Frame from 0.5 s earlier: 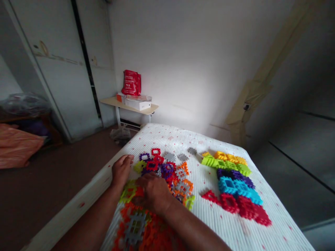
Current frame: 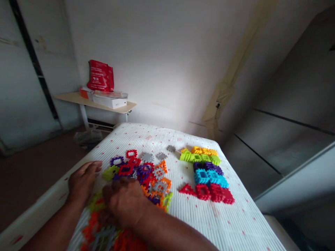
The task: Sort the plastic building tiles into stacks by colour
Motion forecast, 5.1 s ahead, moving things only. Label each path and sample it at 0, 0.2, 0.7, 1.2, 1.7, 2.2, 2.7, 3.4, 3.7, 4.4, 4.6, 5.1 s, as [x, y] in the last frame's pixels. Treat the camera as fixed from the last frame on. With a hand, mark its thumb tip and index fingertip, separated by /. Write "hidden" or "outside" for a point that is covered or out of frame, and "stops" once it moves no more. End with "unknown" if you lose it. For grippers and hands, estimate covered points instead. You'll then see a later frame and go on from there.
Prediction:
lime green square tile: [102, 196] [138, 178] [172, 171] [171, 170] [200, 155] [198, 157] hidden hidden hidden hidden hidden hidden
lime green four-pane window tile: [110, 173] [110, 173] [110, 173] [110, 173] [110, 173] [110, 173] [110, 173] [107, 175] [111, 174] [143, 173] [149, 178] [145, 185]
left hand: [98, 164]/[101, 164] [98, 164]/[100, 163] [98, 165]/[101, 163] [98, 164]/[101, 165] [99, 165]/[102, 166] [97, 164]/[101, 164] [104, 165]/[107, 163] [111, 172]/[111, 171] [109, 167]/[109, 168] [134, 179]/[135, 180] [140, 183]/[141, 186] [141, 177]/[142, 176]
right hand: [101, 212]/[109, 196] [142, 188]/[144, 176] [180, 173]/[177, 169] [169, 175]/[175, 170] [199, 158]/[203, 155] [197, 159]/[200, 156] [190, 160]/[191, 157] [169, 180]/[168, 179] [168, 180]/[168, 177] [152, 186]/[156, 169] [146, 192]/[150, 173] [148, 198]/[147, 171]

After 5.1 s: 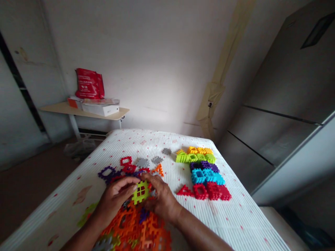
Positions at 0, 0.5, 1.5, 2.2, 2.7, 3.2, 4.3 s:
lime green four-pane window tile: [140, 192] [144, 185] [200, 155] [200, 157] hidden hidden hidden
lime green square frame tile: [88, 215] [88, 215] [88, 215] [88, 215] [88, 215] [91, 209] [148, 188]
left hand: [136, 185]/[137, 183] [140, 186]/[137, 186] [121, 178]/[120, 176] [117, 173]/[115, 173] [92, 211]/[96, 204] [90, 207]/[85, 207] [137, 199]/[147, 196]
right hand: [144, 205]/[142, 178] [143, 198]/[144, 181] [205, 158]/[200, 149] [201, 157]/[196, 148] [163, 215]/[150, 206] [161, 215]/[150, 208] [150, 201]/[152, 181]

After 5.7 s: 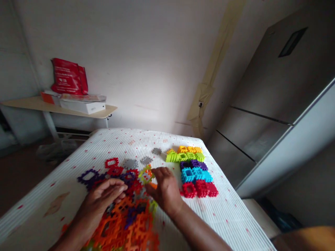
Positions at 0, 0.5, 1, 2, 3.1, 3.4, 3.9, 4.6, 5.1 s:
lime green square frame tile: [146, 175] [184, 156] [183, 156] hidden hidden hidden hidden hidden hidden
lime green triangle tile: [153, 206] [153, 206] [153, 206] [154, 207] [174, 153] [173, 154] [172, 153] [170, 157] [170, 157]
left hand: [123, 185]/[122, 185] [116, 182]/[115, 183] [114, 181]/[113, 182] [99, 179]/[95, 179] [99, 178]/[94, 179] [99, 179]/[95, 179] [98, 179]/[94, 179] [94, 180]/[92, 180] [94, 179]/[93, 180]
right hand: [150, 182]/[153, 171] [184, 157]/[187, 156] [183, 159]/[185, 157] [157, 215]/[155, 205] [175, 154]/[177, 152] [175, 155]/[178, 152] [172, 155]/[174, 151] outside outside/[102, 250]

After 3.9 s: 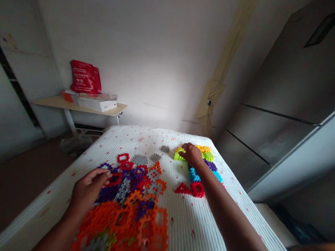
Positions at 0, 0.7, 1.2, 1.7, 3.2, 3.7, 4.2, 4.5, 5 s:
lime green gear tile: [109, 236] [109, 236] [104, 241] [132, 194] [191, 155] [209, 153] [210, 152] hidden hidden
lime green square frame tile: hidden hidden hidden [130, 232] [130, 232] [130, 232] [130, 232] [130, 232] [129, 222]
grey four-pane window tile: [98, 243] [98, 243] [93, 250] [118, 199] [124, 206] stops
left hand: [112, 172]/[108, 172] [108, 173]/[106, 173] [109, 173]/[107, 173] [114, 175]/[113, 175] [128, 179]/[126, 178] unknown
right hand: [181, 153]/[182, 149] [129, 250]/[125, 246] [113, 240]/[116, 238] [143, 191]/[142, 197] [191, 162]/[188, 148] [212, 159]/[207, 149] [213, 156]/[206, 147] [192, 174]/[187, 166] [130, 240]/[128, 235]

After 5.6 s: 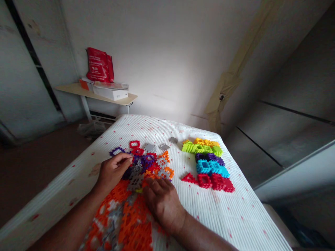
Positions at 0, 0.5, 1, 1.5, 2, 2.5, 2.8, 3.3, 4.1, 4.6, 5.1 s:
lime green square frame tile: [140, 189] [150, 172] [148, 165] [148, 167] [148, 166] [187, 146] [202, 144] [200, 147] hidden hidden hidden
left hand: [131, 160]/[131, 160] [145, 166]/[146, 162] [142, 165]/[140, 166] [142, 163]/[141, 162] [142, 164]/[139, 163] [144, 163]/[141, 157] [143, 163]/[139, 158] [142, 163]/[139, 158] [127, 156]/[126, 155] [120, 157]/[120, 157] [118, 157]/[117, 155]
right hand: [146, 195]/[143, 195] [157, 164]/[156, 168] [153, 173]/[156, 162] [150, 177]/[151, 161] [145, 181]/[153, 165] [185, 152]/[189, 147] [202, 148]/[205, 145] [199, 149]/[202, 146] [180, 182]/[177, 177] [169, 191]/[161, 187] [177, 215]/[174, 204]

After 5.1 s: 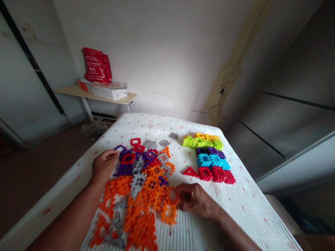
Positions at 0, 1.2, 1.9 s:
orange two-hole rectangular tile: [170, 204] [164, 217] [164, 217]
right hand: [179, 207]/[175, 197] [174, 196]/[170, 199] [175, 195]/[169, 196]

